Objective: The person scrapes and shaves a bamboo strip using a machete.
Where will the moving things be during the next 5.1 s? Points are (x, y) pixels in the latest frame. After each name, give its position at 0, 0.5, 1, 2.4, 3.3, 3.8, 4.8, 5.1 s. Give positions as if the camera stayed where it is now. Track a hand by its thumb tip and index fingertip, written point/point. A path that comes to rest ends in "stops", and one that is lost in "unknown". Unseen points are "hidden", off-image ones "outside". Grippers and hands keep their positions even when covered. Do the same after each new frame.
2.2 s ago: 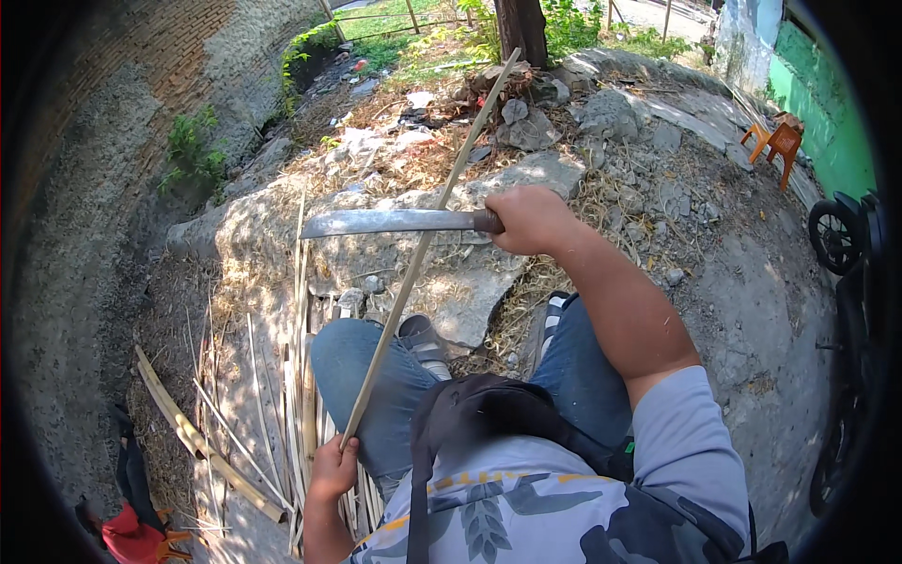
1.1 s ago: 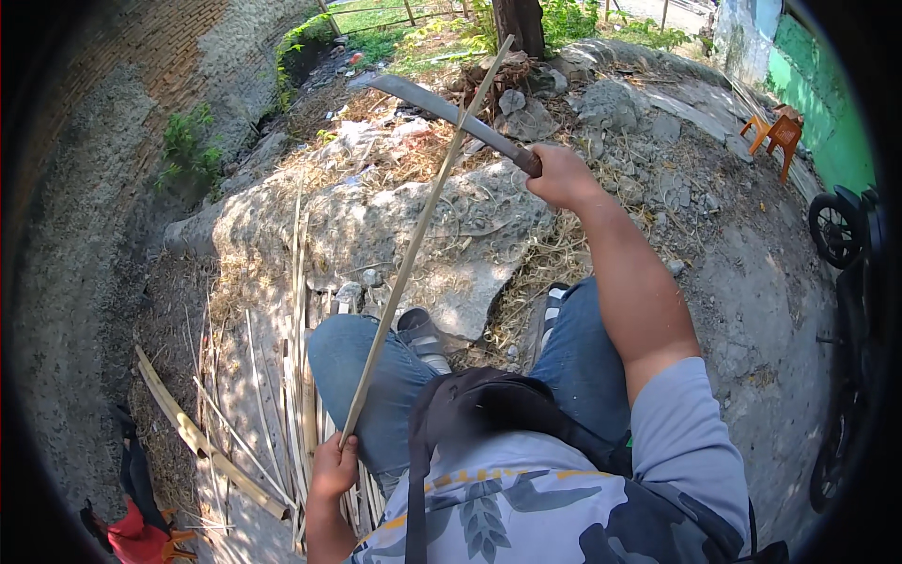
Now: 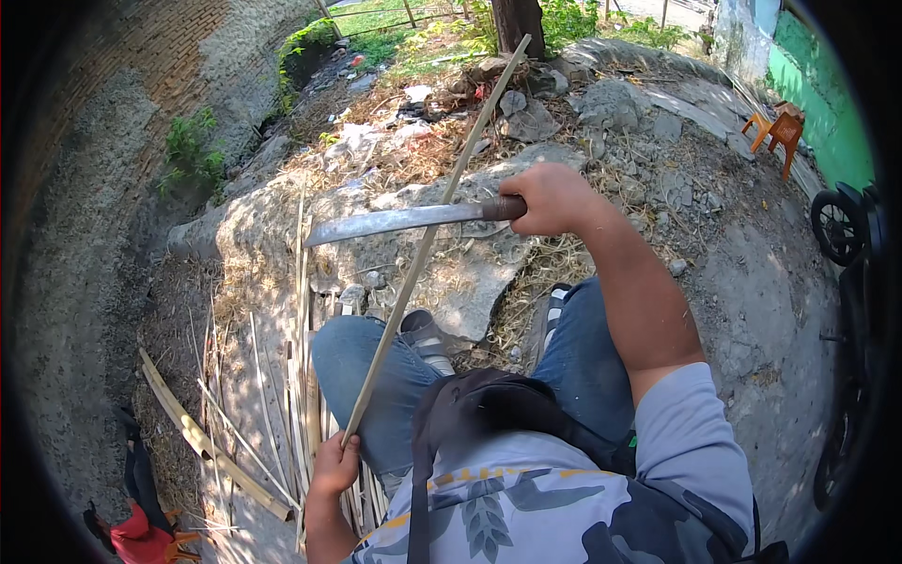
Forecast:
machete with brown handle: (420, 216) (505, 107) (431, 203) (476, 139) (606, 78) (544, 143) (385, 222) (366, 266)
long bamboo strip: (428, 235) (439, 244) (429, 241) (415, 293) (345, 236) (330, 229) (439, 194) (396, 172)
left hand: (356, 435)/(354, 448) (357, 436)/(355, 446) (351, 442)/(349, 453) (330, 494)/(328, 507) (328, 458)/(328, 472) (343, 450)/(345, 462) (383, 407)/(386, 430) (395, 376)/(381, 387)
right hand: (522, 221)/(518, 205) (568, 171)/(570, 159) (536, 202)/(534, 188) (558, 187)/(557, 173) (604, 149)/(610, 154) (579, 189)/(589, 183) (491, 225)/(490, 208) (475, 242)/(476, 229)

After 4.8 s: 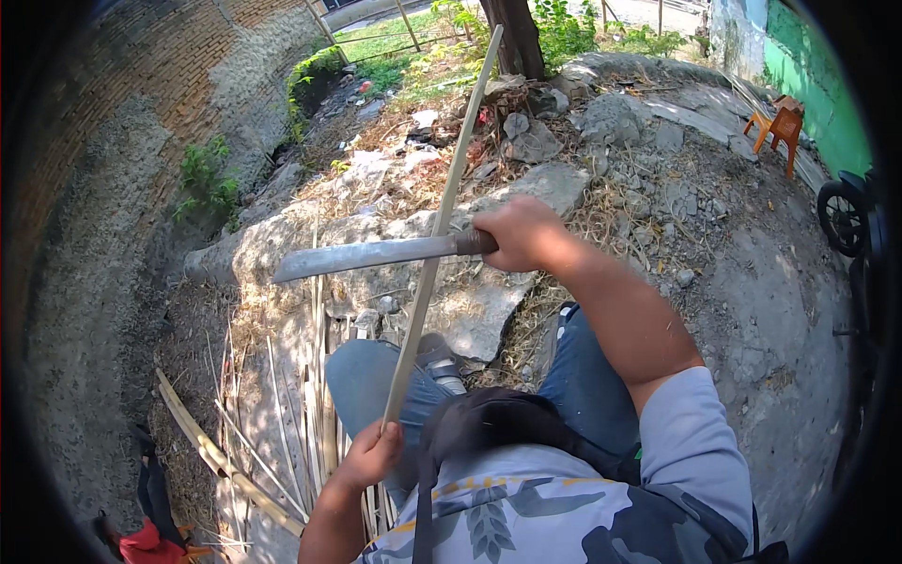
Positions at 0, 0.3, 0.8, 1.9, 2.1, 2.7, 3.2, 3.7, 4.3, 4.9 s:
machete with brown handle: (390, 251) (374, 293) (378, 306) (380, 308) (372, 317) (415, 185) (371, 278) (378, 278) (404, 214) (417, 177)
long bamboo strip: (441, 223) (399, 204) (417, 218) (415, 228) (411, 221) (424, 219) (419, 221) (421, 221) (430, 228) (444, 214)
left hand: (394, 425)/(397, 447) (404, 396)/(392, 407) (418, 397)/(398, 402) (421, 400)/(402, 398) (420, 401)/(401, 400) (423, 403)/(403, 403) (419, 405)/(400, 406) (420, 405)/(399, 404) (422, 410)/(400, 408) (428, 410)/(405, 405)
right hand: (491, 249)/(490, 233) (477, 267)/(477, 255) (473, 291)/(470, 281) (476, 286)/(473, 276) (467, 297)/(466, 287) (500, 237)/(499, 225) (473, 264)/(472, 254) (476, 273)/(472, 259) (494, 248)/(492, 237) (501, 236)/(500, 224)

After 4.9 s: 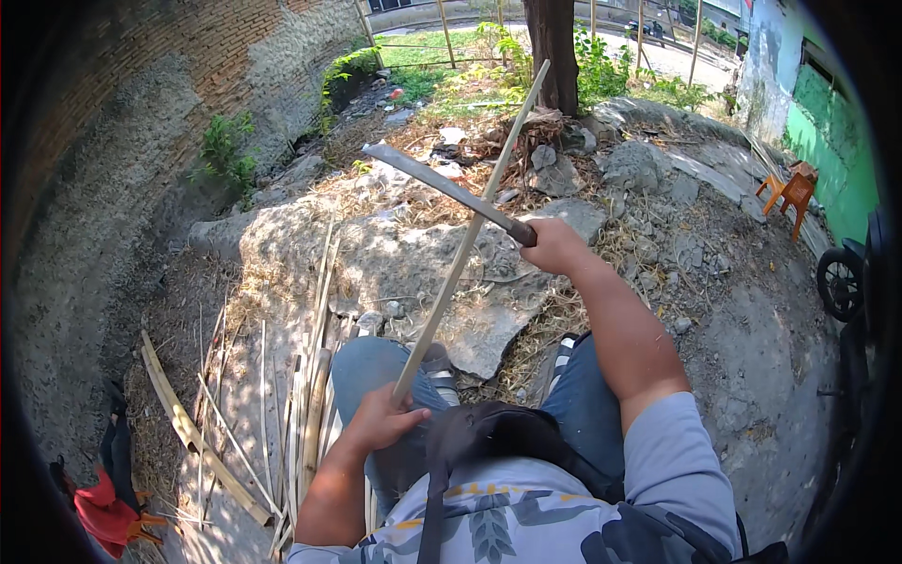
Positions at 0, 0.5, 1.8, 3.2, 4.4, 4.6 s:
machete with brown handle: (454, 190) (403, 301) (418, 243) (398, 298) (406, 250) (402, 265)
long bamboo strip: (474, 230) (475, 242) (467, 222) (455, 232) (447, 225) (449, 226)
right hand: (523, 259)/(523, 248) (501, 298)/(497, 287) (509, 274)/(508, 263) (495, 300)/(492, 289) (500, 278)/(501, 266) (501, 283)/(501, 270)

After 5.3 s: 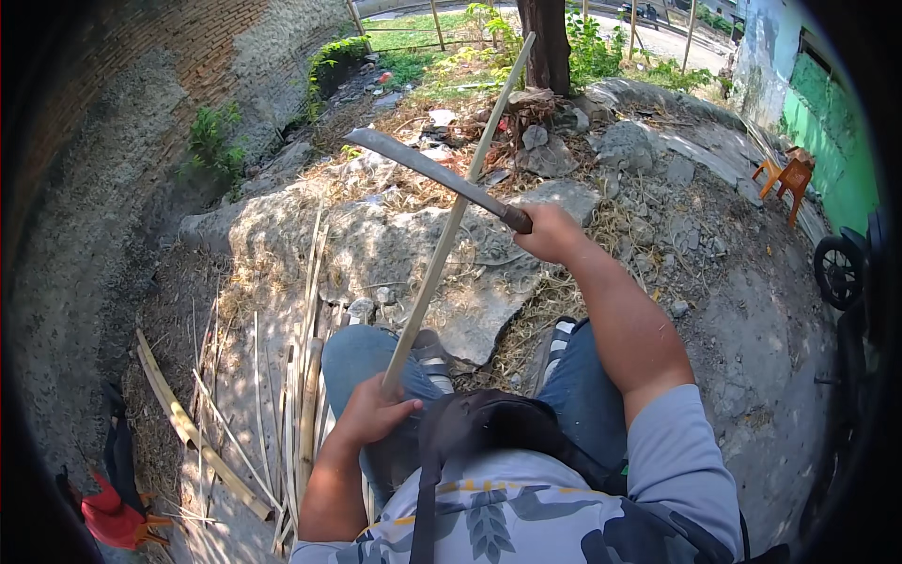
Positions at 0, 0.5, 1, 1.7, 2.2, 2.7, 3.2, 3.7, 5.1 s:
machete with brown handle: (444, 175) (416, 202) (510, 138) (508, 138) (513, 135) (524, 134) (545, 118) (436, 137) (423, 195)
long bamboo strip: (455, 216) (453, 218) (488, 227) (490, 236) (491, 230) (499, 225) (505, 215) (486, 199) (434, 192)
left hand: (422, 404)/(399, 394) (420, 403)/(399, 397) (439, 405)/(422, 394) (422, 528)/(491, 385) outside/(648, 550) (492, 414)/(474, 317) (401, 362)/(373, 361) (389, 354)/(365, 366) (370, 354)/(354, 373)
right hand: (519, 239)/(520, 228) (498, 257)/(497, 249) (494, 216)/(498, 216) (493, 221)/(497, 216) (501, 214)/(506, 210) (504, 209)/(509, 206) (501, 204)/(505, 202) (497, 213)/(509, 197) (506, 245)/(508, 234)

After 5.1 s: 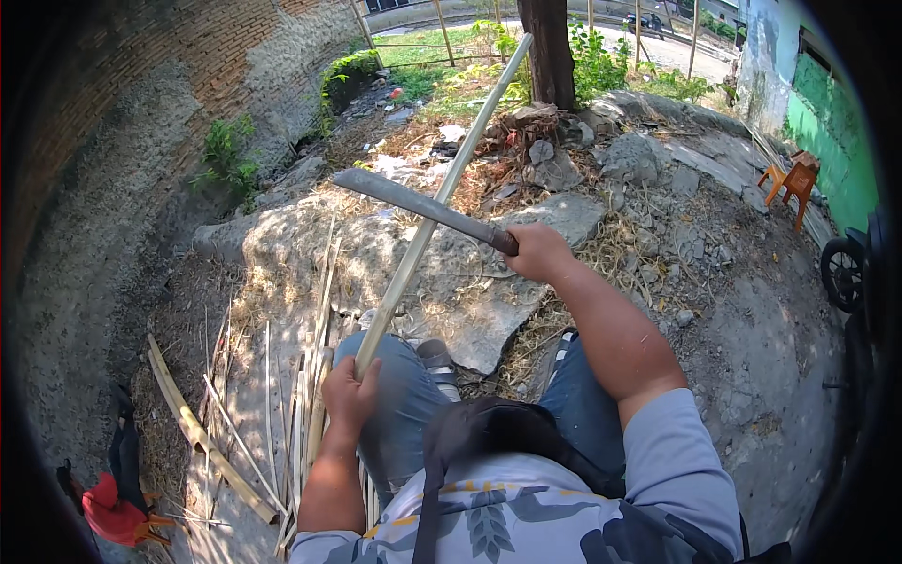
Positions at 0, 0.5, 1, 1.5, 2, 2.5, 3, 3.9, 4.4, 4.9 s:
machete with brown handle: (428, 209) (422, 215) (411, 245) (423, 260) (396, 292) (400, 286) (400, 286) (382, 354) (377, 319) (376, 313)
long bamboo strip: (438, 206) (441, 204) (439, 214) (454, 229) (452, 215) (448, 196) (445, 204) (412, 182) (407, 192) (430, 179)
left hand: (377, 360)/(361, 378) (379, 363)/(362, 380) (381, 362)/(365, 376) (387, 362)/(368, 376) (382, 365)/(364, 379) (375, 364)/(360, 375) (389, 363)/(372, 374) (385, 364)/(371, 357) (382, 359)/(368, 365) (393, 343)/(379, 350)
right hand: (508, 257)/(510, 246) (510, 255)/(512, 246) (483, 283)/(498, 266) (494, 286)/(508, 264) (470, 306)/(488, 284) (470, 301)/(491, 275) (479, 298)/(492, 274) (475, 325)/(472, 309) (469, 301)/(468, 289) (470, 297)/(471, 285)

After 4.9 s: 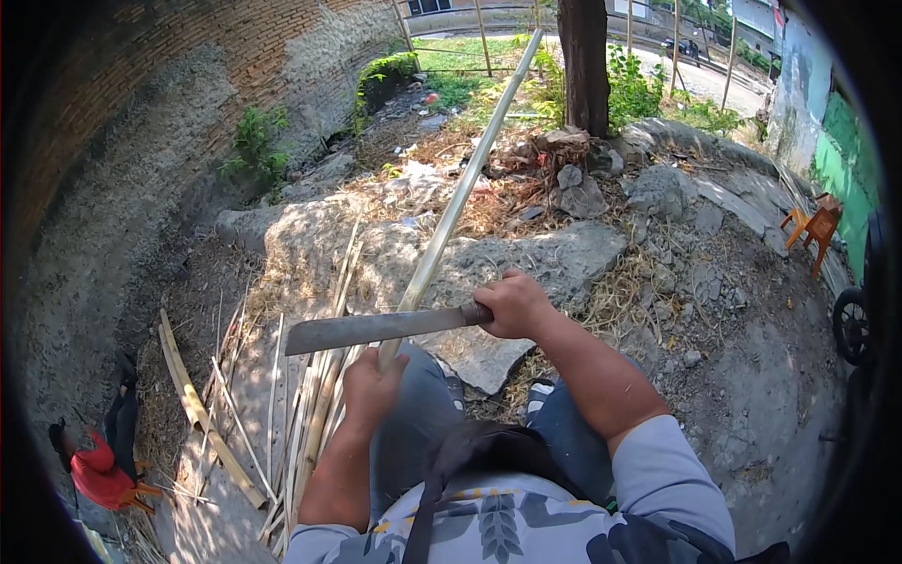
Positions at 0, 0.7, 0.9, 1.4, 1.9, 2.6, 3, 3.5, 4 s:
machete with brown handle: (392, 326) (395, 259) (391, 312) (389, 343) (392, 314) (421, 272) (408, 280) (379, 332) (400, 287)
long bamboo strip: (458, 202) (420, 213) (446, 215) (453, 229) (441, 231) (450, 238) (449, 233) (460, 230) (453, 240)
left hand: (405, 357)/(390, 362) (383, 372)/(369, 386) (384, 376)/(367, 388) (375, 381)/(363, 396) (372, 373)/(366, 393) stops
right hand: (484, 321)/(487, 309) (484, 295)/(493, 282) (480, 313)/(485, 300) (477, 324)/(477, 314) (480, 320)/(482, 310) (499, 303)/(503, 291) (492, 304)/(493, 291) (467, 324)/(466, 312) (486, 311)/(486, 299)

